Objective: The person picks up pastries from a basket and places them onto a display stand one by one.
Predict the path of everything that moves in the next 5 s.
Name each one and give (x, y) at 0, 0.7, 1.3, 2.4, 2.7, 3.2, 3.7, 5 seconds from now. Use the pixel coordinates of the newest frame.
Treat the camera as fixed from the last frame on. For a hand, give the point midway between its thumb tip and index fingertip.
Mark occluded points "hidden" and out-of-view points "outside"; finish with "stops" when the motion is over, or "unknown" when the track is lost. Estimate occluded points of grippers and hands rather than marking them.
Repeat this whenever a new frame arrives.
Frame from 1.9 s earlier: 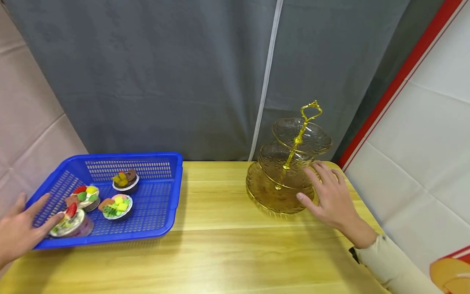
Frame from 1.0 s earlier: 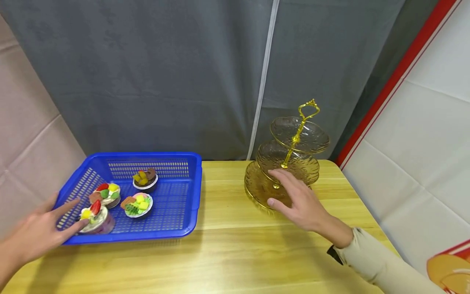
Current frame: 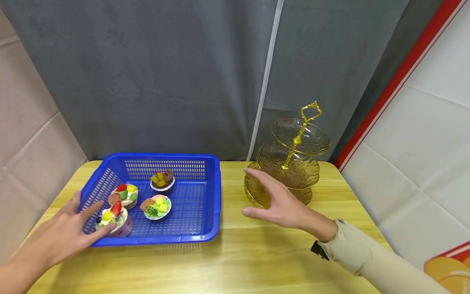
cupcake with green and yellow fruit and wafer: (156, 207) (153, 207) (151, 207) (150, 208) (150, 208) (150, 208) (150, 208) (145, 211)
chocolate cupcake with orange fruit: (162, 181) (154, 178) (148, 178) stops
left hand: (104, 217) (103, 217) (96, 223) (85, 237) stops
right hand: (244, 190) (200, 197) (171, 195) (147, 201) (146, 205) (144, 208) (146, 212) (144, 215)

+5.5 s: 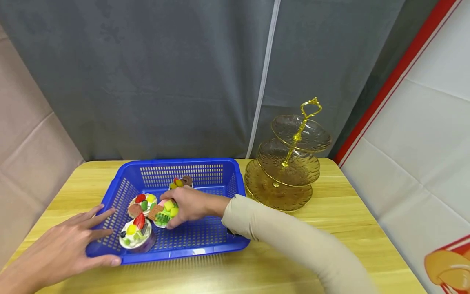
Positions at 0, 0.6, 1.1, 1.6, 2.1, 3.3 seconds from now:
cupcake with green and yellow fruit and wafer: (164, 213) (169, 207) (196, 201) (238, 177) (281, 152) (322, 131)
right hand: (161, 217) (164, 214) (190, 206) (234, 178) (280, 151) (322, 128)

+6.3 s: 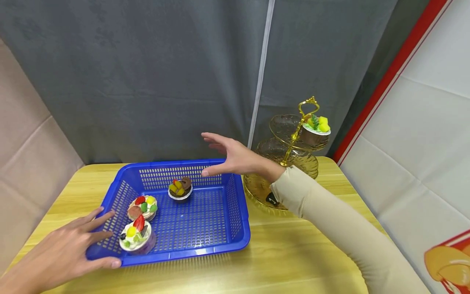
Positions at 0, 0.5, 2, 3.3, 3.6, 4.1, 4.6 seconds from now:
chocolate cupcake with orange fruit: (181, 189) (181, 189) (180, 188) (175, 194) (171, 197) (167, 199) (174, 201)

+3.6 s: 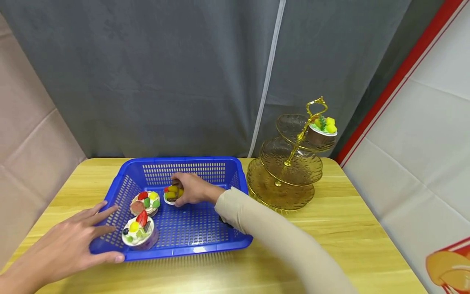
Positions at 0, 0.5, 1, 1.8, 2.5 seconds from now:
chocolate cupcake with orange fruit: (174, 194) (172, 195) (179, 198) (220, 185) (268, 150)
right hand: (171, 194) (167, 197) (173, 200) (215, 187) (266, 150)

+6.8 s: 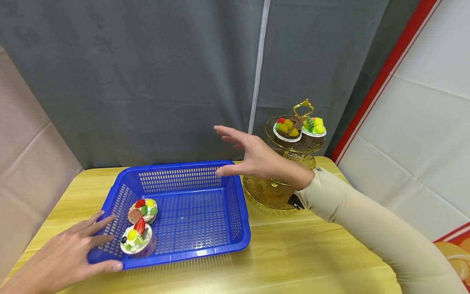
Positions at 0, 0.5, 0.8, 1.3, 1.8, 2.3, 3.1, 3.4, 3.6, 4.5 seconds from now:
white cream cupcake with strawberry in pink cup: (137, 238) (137, 238) (137, 238) (137, 238) (137, 238) (134, 237) (133, 235) (134, 225) (139, 220) (187, 197)

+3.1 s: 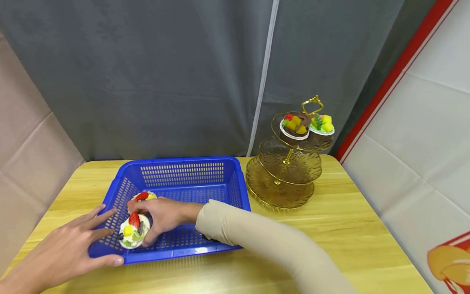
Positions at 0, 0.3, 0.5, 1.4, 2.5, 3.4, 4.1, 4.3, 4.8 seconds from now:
white cream cupcake with strawberry in pink cup: (134, 230) (136, 220) (141, 215) (190, 194) (259, 170) (289, 160) (303, 158) (308, 157) (309, 157)
right hand: (134, 235) (134, 225) (139, 221) (189, 196) (260, 173) (289, 166) (303, 161) (307, 159) (309, 156)

